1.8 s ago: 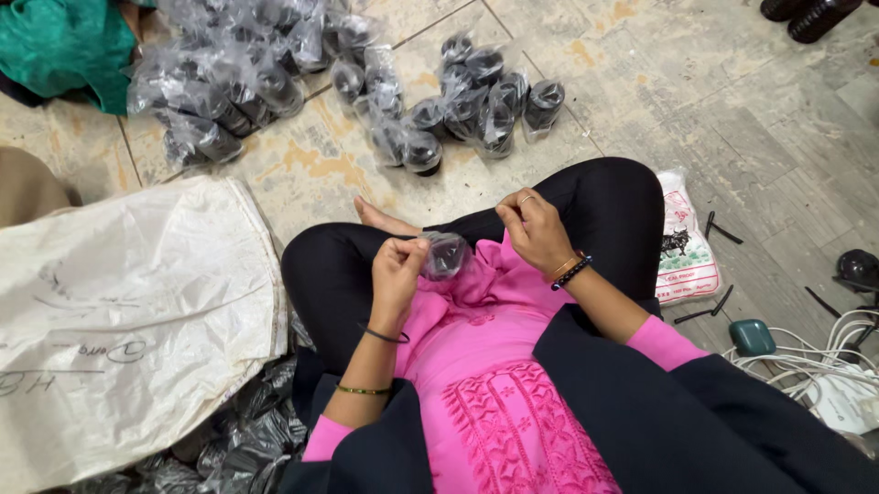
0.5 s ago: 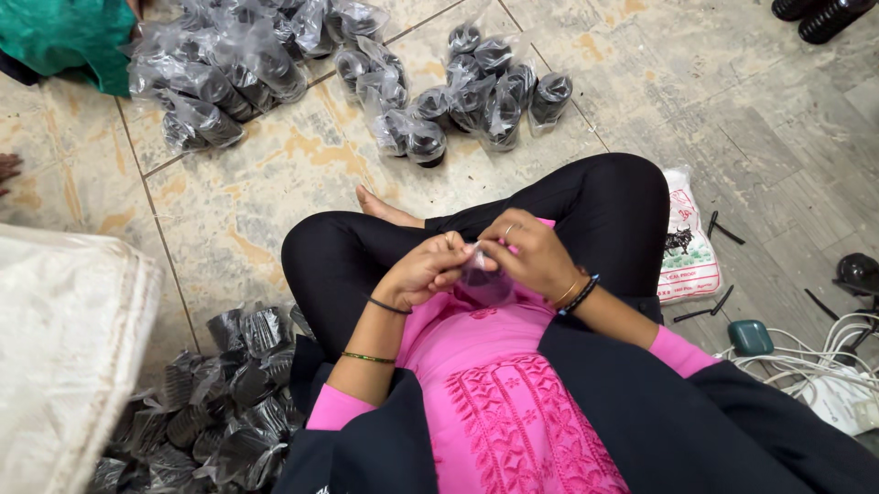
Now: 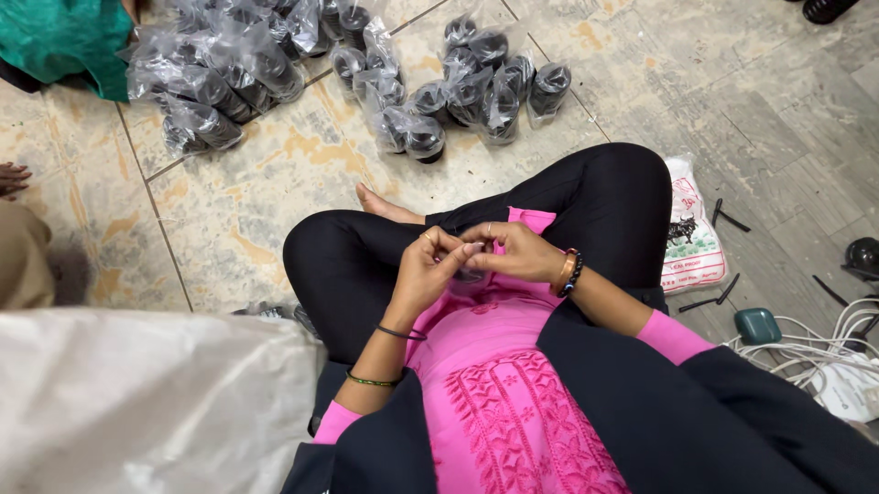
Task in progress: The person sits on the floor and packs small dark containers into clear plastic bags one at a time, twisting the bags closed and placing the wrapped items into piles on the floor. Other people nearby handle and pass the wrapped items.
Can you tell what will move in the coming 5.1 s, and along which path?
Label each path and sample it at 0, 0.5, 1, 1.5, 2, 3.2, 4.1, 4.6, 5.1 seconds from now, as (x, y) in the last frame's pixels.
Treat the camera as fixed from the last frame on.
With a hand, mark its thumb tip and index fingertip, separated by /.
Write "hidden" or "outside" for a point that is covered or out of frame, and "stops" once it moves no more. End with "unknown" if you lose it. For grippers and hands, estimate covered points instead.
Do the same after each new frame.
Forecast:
dark containers in clear plastic bag: (471, 265) (470, 243) (467, 254) (455, 227) (457, 238) (466, 243) (464, 247) (458, 243) (242, 362)
left hand: (469, 249)/(461, 252) (457, 233)/(449, 243) (461, 243)/(452, 253) (456, 232)/(448, 242) (442, 239)/(439, 227) (464, 249)/(459, 242) (451, 242)/(458, 241) (452, 243)/(449, 244) (184, 359)/(203, 359)
right hand: (474, 260)/(464, 243) (472, 252)/(476, 246) (477, 248)/(480, 242) (471, 237)/(475, 232) (478, 243)/(484, 239) (472, 247)/(473, 241) (468, 248)/(470, 238) (463, 238)/(471, 236) (481, 145)/(500, 120)

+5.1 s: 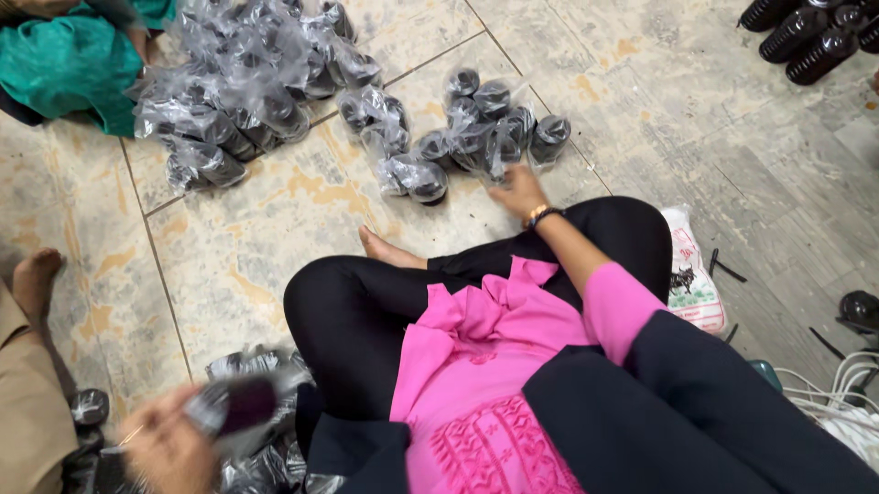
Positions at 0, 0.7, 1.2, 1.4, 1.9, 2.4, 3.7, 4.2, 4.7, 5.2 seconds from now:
dark containers in clear plastic bag: (503, 155) (488, 194) (458, 242) (457, 267) (457, 292) (463, 306) (465, 294) (468, 304) (464, 305) (496, 318)
left hand: (174, 404)/(193, 403) (457, 207)/(455, 219) (413, 238)/(412, 241) (416, 249)/(415, 247) (436, 259)/(426, 270) (426, 341)/(426, 330) (435, 307)/(429, 309) (445, 294)/(433, 296) (440, 289)/(437, 303) (470, 300)/(465, 306)
right hand: (482, 186)/(500, 162) (480, 181)/(489, 182) (504, 210)/(458, 221) (461, 248)/(433, 236) (446, 292)/(432, 258) (473, 335)/(447, 286) (513, 293)/(505, 286) (499, 286)/(500, 277) (502, 294)/(497, 283) (485, 300)/(487, 295)

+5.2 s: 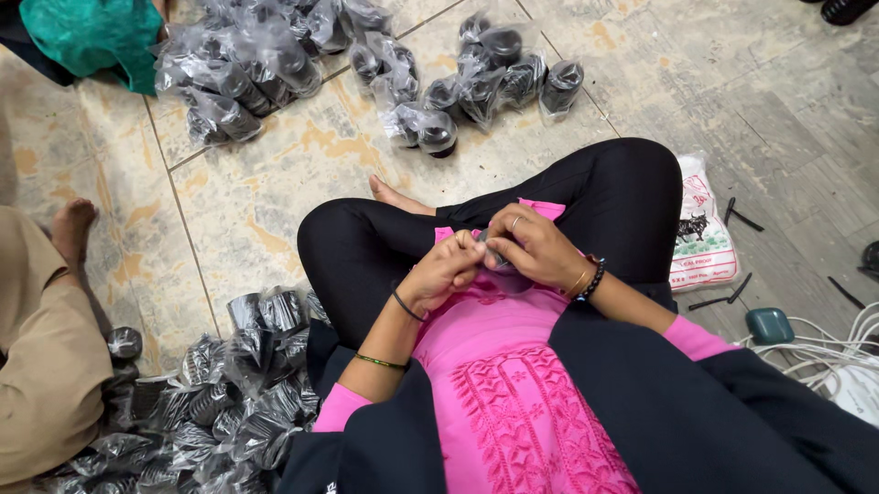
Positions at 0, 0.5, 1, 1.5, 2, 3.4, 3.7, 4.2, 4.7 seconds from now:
dark containers in clear plastic bag: (503, 266) (485, 269) (484, 260) (481, 262) (489, 267) (488, 236) (481, 227) (493, 260) (483, 266)
left hand: (478, 249)/(472, 257) (481, 250)/(470, 256) (478, 255)/(470, 259) (472, 251)/(464, 255) (482, 253)/(476, 256) (478, 237)/(471, 238) (478, 223)/(482, 224) (489, 249)/(489, 243) (474, 249)/(471, 245)
right hand: (491, 246)/(493, 241) (484, 251)/(480, 238) (483, 257)/(486, 251) (486, 259)/(486, 254) (493, 251)/(498, 249) (502, 222)/(508, 218) (484, 247)/(487, 238) (495, 235)/(496, 236) (481, 250)/(484, 245)

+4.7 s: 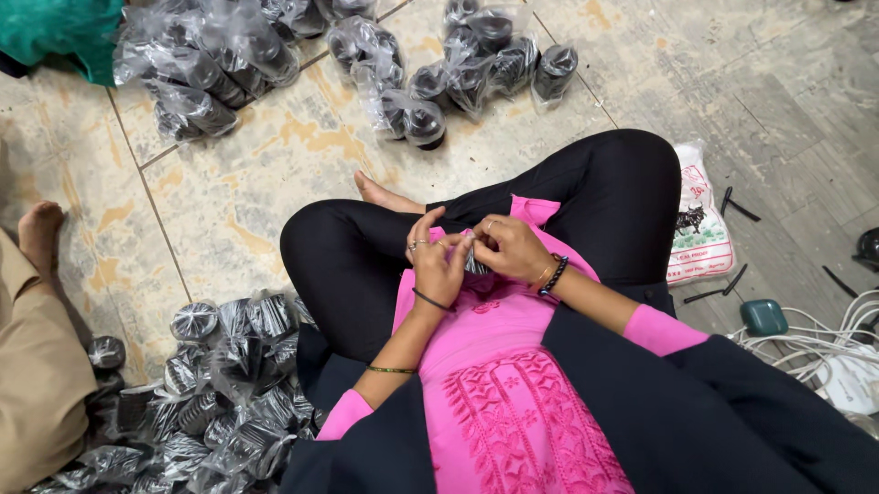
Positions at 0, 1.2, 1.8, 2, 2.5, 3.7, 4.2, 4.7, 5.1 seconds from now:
dark containers in clear plastic bag: (477, 261) (466, 244) (464, 228) (463, 227) (208, 343) hidden hidden hidden hidden
dark containers in clear plastic bag: (554, 73) (554, 73) (554, 73) (554, 73) (558, 68) (453, 188) (466, 238) (477, 269) (462, 233)
left hand: (467, 244)/(464, 240) (457, 228)/(464, 227) (457, 234)/(453, 233) (459, 236)/(453, 234) (170, 342)/(174, 347) (428, 172)/(432, 172) (466, 212)/(464, 218) (478, 288)/(462, 279) (431, 241)/(434, 239)
right hand: (475, 245)/(477, 239) (473, 238)/(466, 227) (475, 222)/(481, 215) (474, 224)/(479, 216) (545, 83)/(580, 29) (457, 186)/(440, 163) (491, 252)/(465, 191) (494, 249)/(492, 247) (513, 235)/(509, 230)

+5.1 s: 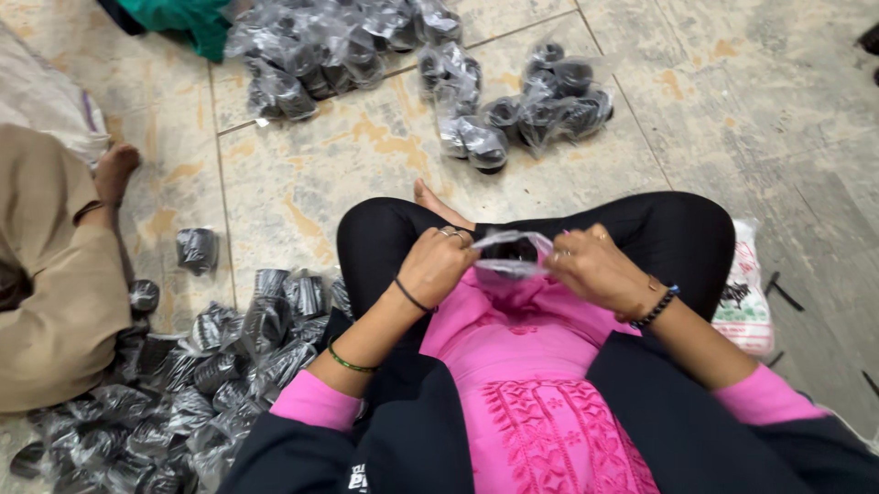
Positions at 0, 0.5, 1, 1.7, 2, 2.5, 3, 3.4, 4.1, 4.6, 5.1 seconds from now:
dark containers in clear plastic bag: (510, 258) (511, 287) (517, 294) (532, 256) (524, 259) (520, 250) (537, 286) (526, 278) (516, 270) (518, 268) (530, 287)
left hand: (471, 261)/(475, 260) (488, 260)/(475, 266) (497, 323)/(488, 302) (492, 278)/(475, 272) (492, 269)/(481, 261) (492, 232)/(489, 250) (516, 254)/(508, 265) (525, 281)/(505, 277) (506, 270)/(496, 275) (499, 262)/(490, 267) (510, 270)/(507, 272)
right hand: (551, 273)/(549, 268) (536, 273)/(522, 265) (525, 317)/(518, 309) (557, 266)/(555, 256) (553, 273)/(556, 265) (568, 254)/(576, 252) (530, 270)/(532, 264) (528, 263)/(529, 259) (506, 294)/(511, 270) (515, 269)/(519, 264) (521, 271)/(523, 272)

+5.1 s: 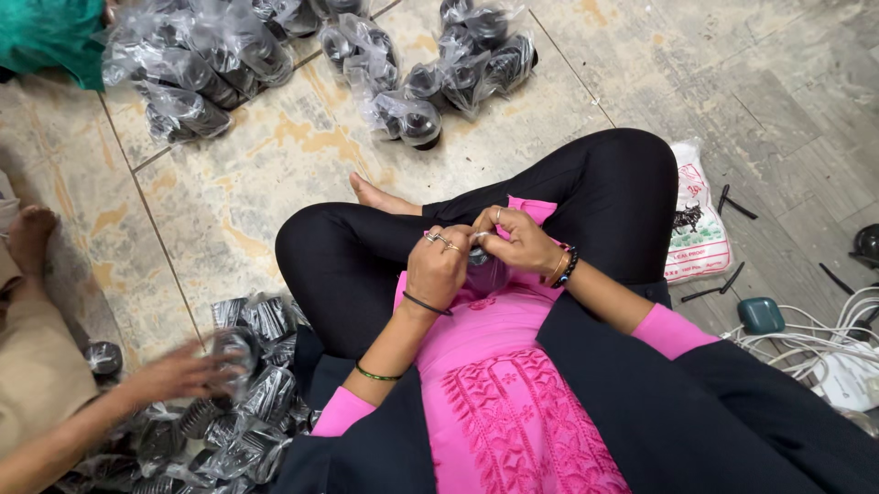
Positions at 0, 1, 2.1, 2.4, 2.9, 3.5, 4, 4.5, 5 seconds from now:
dark containers in clear plastic bag: (482, 261) (459, 221) (465, 237) (468, 247) (469, 241) (445, 225) (232, 363) (214, 375) (184, 394)
dark containers in clear plastic bag: (510, 65) (510, 65) (510, 65) (510, 65) (510, 65) (510, 65) (510, 71) (502, 98) (472, 178)
left hand: (467, 243)/(465, 246) (445, 221)/(436, 232) (466, 222)/(457, 227) (465, 228)/(456, 228) (457, 224)/(448, 228) (427, 219)/(419, 225) (247, 367)/(233, 368) (407, 182)/(408, 177) (479, 204)/(474, 201)
right hand: (481, 240)/(483, 240) (486, 214)/(494, 216) (476, 231)/(481, 223) (477, 237)/(479, 231) (473, 229)/(476, 224) (460, 220)/(468, 220) (520, 73)/(535, 77) (522, 69)/(515, 82) (493, 187)/(492, 193)

